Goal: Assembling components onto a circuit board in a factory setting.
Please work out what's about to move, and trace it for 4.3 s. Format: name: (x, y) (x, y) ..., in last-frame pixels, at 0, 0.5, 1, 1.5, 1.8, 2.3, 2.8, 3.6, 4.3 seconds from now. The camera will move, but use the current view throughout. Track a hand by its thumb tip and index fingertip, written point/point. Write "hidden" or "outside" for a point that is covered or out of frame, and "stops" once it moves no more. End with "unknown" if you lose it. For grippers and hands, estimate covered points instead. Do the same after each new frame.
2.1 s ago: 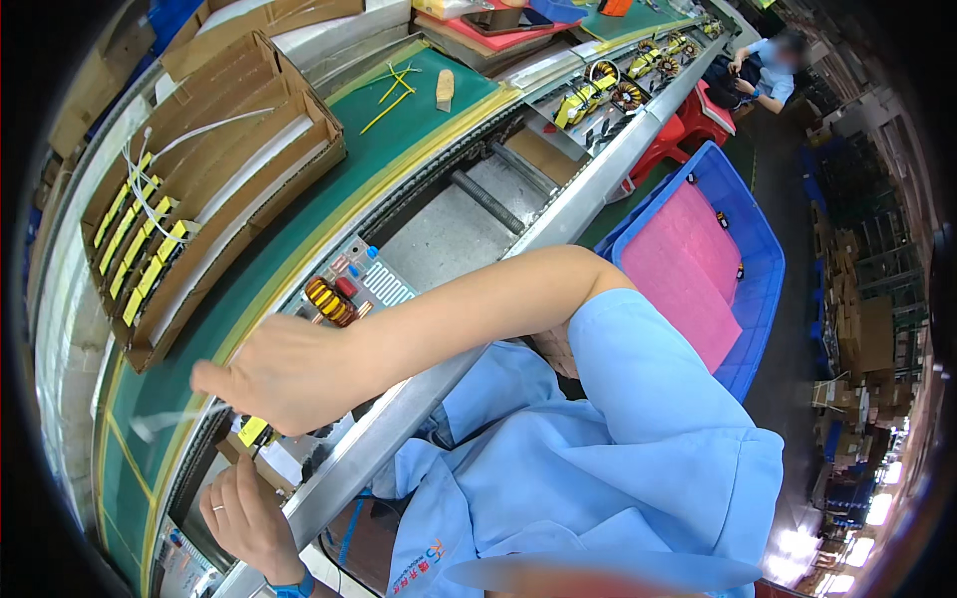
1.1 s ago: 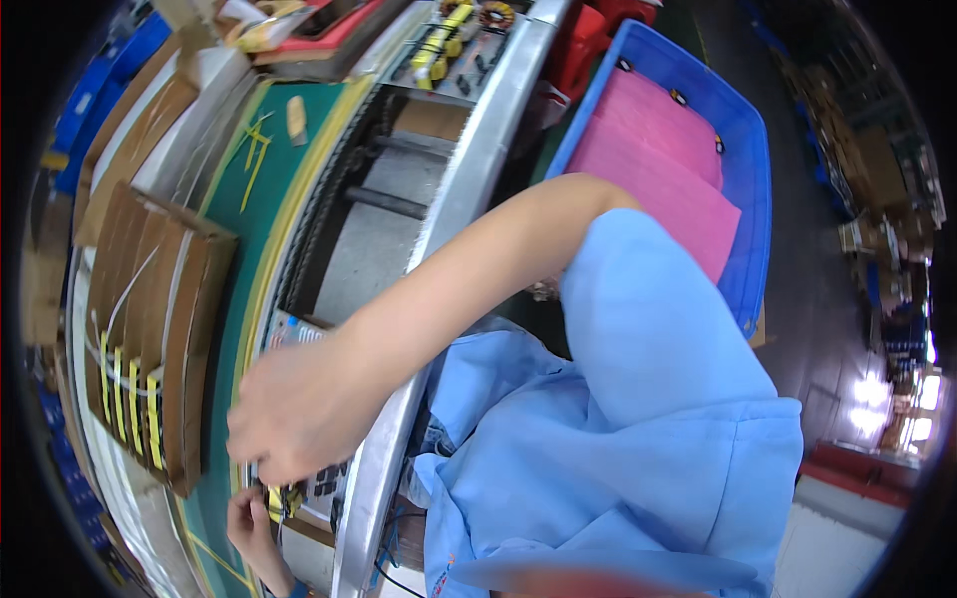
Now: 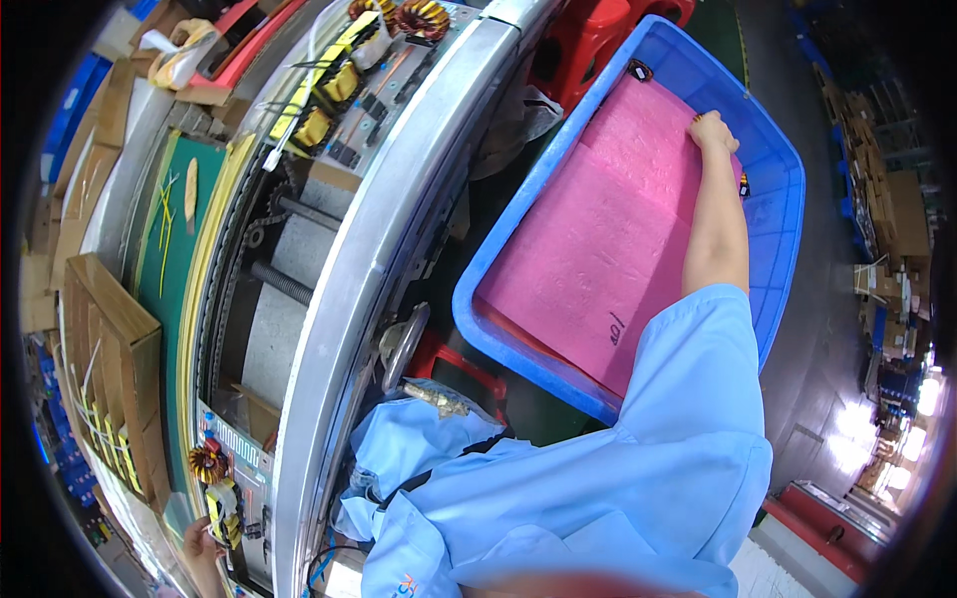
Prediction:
green circuit board: (235, 493) (235, 493) (235, 493) (235, 493) (235, 493) (235, 493) (235, 493) (235, 493) (233, 416)
copper toroidal inductor: (698, 120) (700, 140) (266, 435) (255, 465) (255, 471) (257, 471) (257, 471) (257, 471) (250, 377)
yellow-green ground wire: (163, 257) (163, 257) hidden hidden hidden (169, 272) (172, 376) (211, 395) (172, 344)
yellow transformer with white leads: (221, 498) (221, 498) (221, 498) (221, 498) (221, 498) (221, 498) (221, 498) (221, 498) (210, 408)
left hand: (204, 530)/(201, 520) (201, 529)/(206, 519) (225, 531)/(216, 512) (232, 535)/(221, 515) (230, 534)/(221, 514) (234, 535)/(226, 517) (236, 539)/(227, 519) (236, 540)/(228, 521) (230, 527)/(203, 453)
right hand: (698, 126)/(711, 123) (691, 151)/(695, 141) (269, 430)/(243, 460) (259, 477)/(250, 482) (251, 476)/(244, 486) (166, 253)/(161, 255) (168, 366)/(159, 366) (229, 399)/(223, 402) (314, 495)/(288, 504)

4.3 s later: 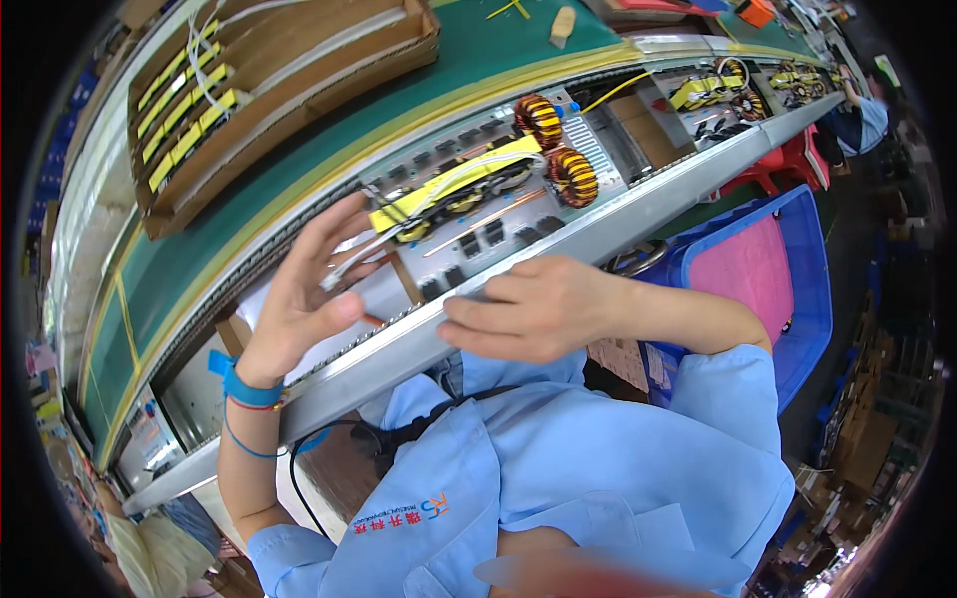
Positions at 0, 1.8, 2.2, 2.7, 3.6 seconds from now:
green circuit board: (486, 190) (741, 105) stops
green circuit board: (149, 446) (158, 440) (242, 348) (275, 327) (370, 267)
green circuit board: hidden (131, 489) (171, 429) (163, 426) (178, 395)
yellow transformer with white leads: hidden (182, 65) (182, 65) (194, 55) (212, 40)
left hand: (363, 303)/(355, 198) (144, 410)/(129, 403) (169, 428)/(164, 421) (239, 410)/(234, 409) (152, 106)/(153, 108)
right hand: (497, 329)/(462, 322) (728, 161)/(698, 128) (732, 142)/(718, 119) (633, 108)/(611, 97) (226, 42)/(220, 33)

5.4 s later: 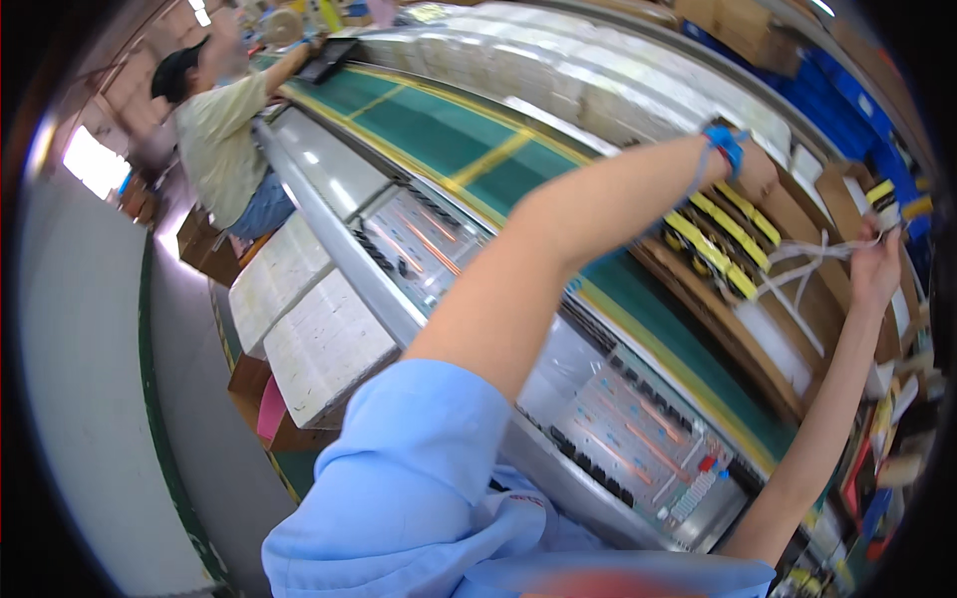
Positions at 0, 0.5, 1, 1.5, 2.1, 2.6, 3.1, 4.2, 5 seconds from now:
yellow transformer: hidden hidden (636, 395) (611, 382) (629, 399) (626, 395) (621, 388) hidden (646, 427)
yellow transformer with white leads: (884, 202) (872, 280) (829, 389) (737, 509) (737, 505) (730, 502) (733, 498) (730, 480) (695, 444)
left hand: (747, 196)/(756, 188) (739, 66)/(752, 64) (631, 409)/(657, 362) (593, 395)/(625, 356) (599, 398)/(647, 384) (600, 397)/(645, 374) (600, 396)/(639, 363) (616, 417)/(663, 420) (612, 422)/(659, 409)

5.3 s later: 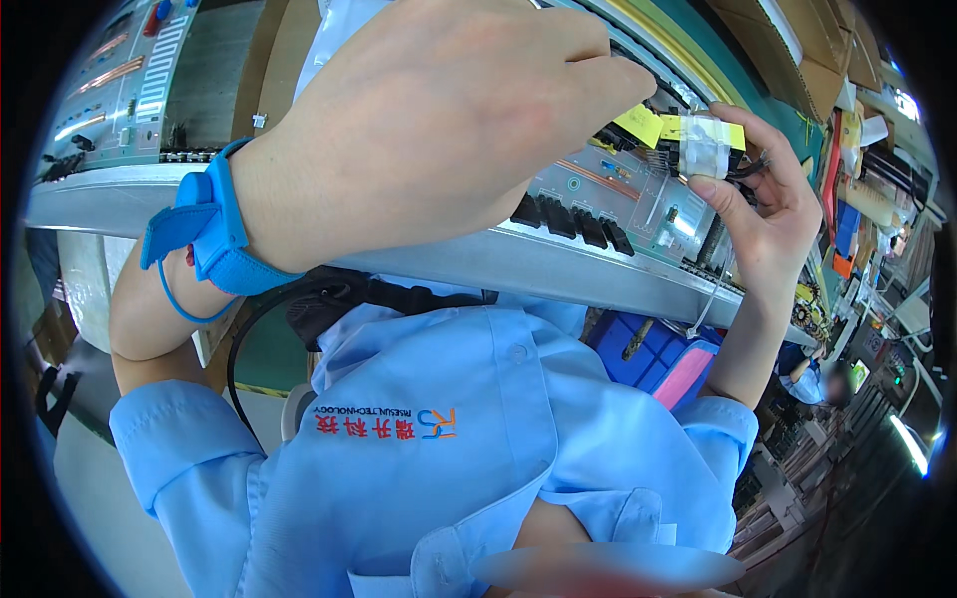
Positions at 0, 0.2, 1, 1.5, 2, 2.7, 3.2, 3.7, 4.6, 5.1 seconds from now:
yellow transformer: (634, 126) (631, 127) (630, 123) (623, 120) (621, 113) (605, 110) stops
yellow transformer with white leads: (703, 145) (698, 143) (684, 139) (677, 149) (659, 139) (673, 156) stops
yellow transformer: hidden hidden hidden hidden hidden hidden hidden hidden (397, 17) (482, 59)
left hand: (542, 139)/(627, 60) (543, 134)/(622, 61) (554, 159)/(629, 84) (537, 121)/(652, 98) (525, 106)/(644, 87) unknown
right hand: (690, 180)/(714, 108) (688, 179)/(711, 108) (677, 172)/(674, 97) (666, 176)/(655, 103) (651, 168)/(657, 116) (711, 212)/(723, 191) (721, 196)/(732, 177) (688, 200)/(714, 178) (721, 162)/(763, 93) (728, 163)/(756, 82)

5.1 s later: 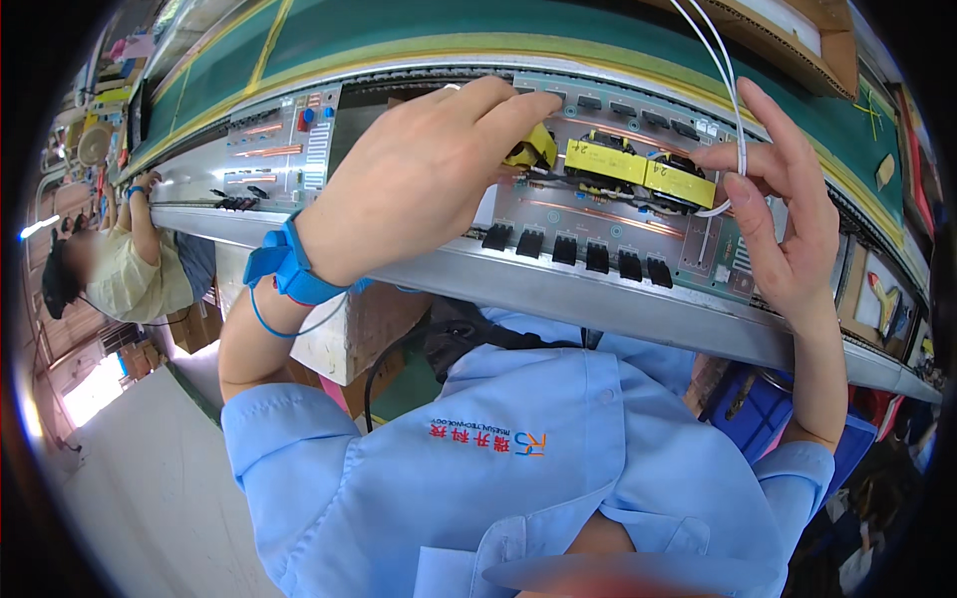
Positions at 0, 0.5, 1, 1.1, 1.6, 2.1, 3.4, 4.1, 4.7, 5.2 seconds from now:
yellow-green ground wire: hidden hidden hidden hidden hidden hidden (866, 112) (864, 109) (823, 178) (809, 192)
yellow transformer: (534, 147) (543, 146) (558, 161) (573, 157) (547, 149) (558, 151) stops
left hand: (484, 163)/(552, 104) (484, 161)/(557, 111) (508, 173)/(573, 124) (515, 174)/(575, 120) (478, 200)/(509, 144) (579, 158)/(587, 114) (620, 156)/(621, 107) (525, 148)/(527, 93) (523, 160)/(531, 110) (483, 149)/(495, 103)
right hand: (736, 180)/(736, 88) (739, 187)/(737, 97) (736, 181)/(721, 104) (731, 174)/(709, 104) (692, 173)/(660, 149) (684, 212)/(649, 184) (872, 110)/(883, 110) (885, 126)/(887, 123) (799, 188)/(806, 184) (782, 193)/(788, 183)

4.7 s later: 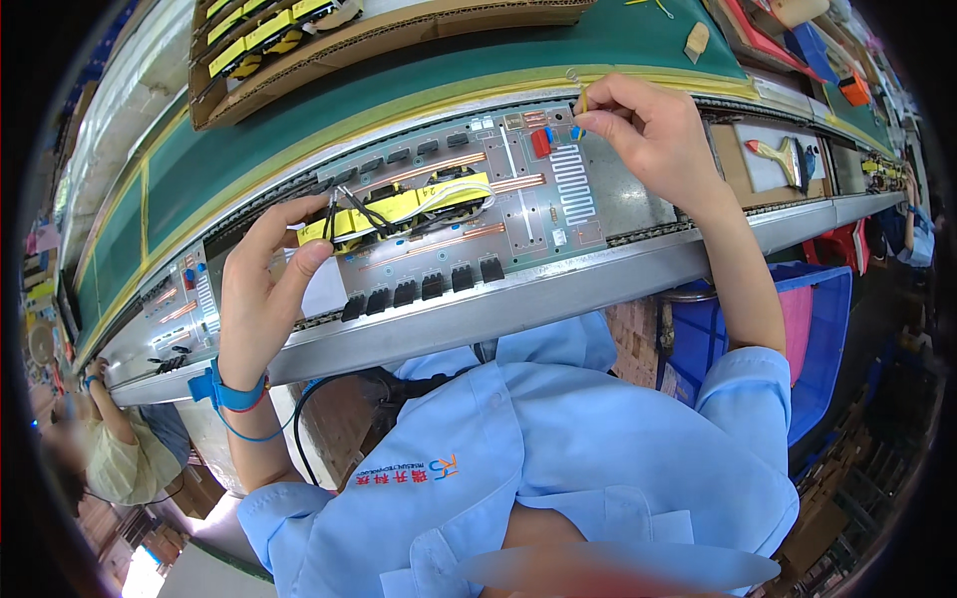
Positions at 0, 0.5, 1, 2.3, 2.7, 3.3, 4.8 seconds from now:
yellow-green ground wire: (582, 96) (544, 120) (554, 97) (546, 98) stops
pink foam sheet: (796, 326) (796, 326) (796, 326) (703, 344) (843, 443) (791, 339) (791, 339)
left hand: (325, 247)/(319, 204) (303, 250)/(298, 209) (277, 216)/(281, 184) (243, 189)/(249, 166) (244, 197)/(246, 173) (245, 197)/(248, 172) (293, 374)/(272, 284)
right hand: (588, 118)/(593, 109) (567, 135)/(568, 122) (584, 128)/(601, 113) (769, 343)/(771, 338) (874, 399)/(882, 388) (767, 348)/(771, 338) (733, 346)/(745, 337)

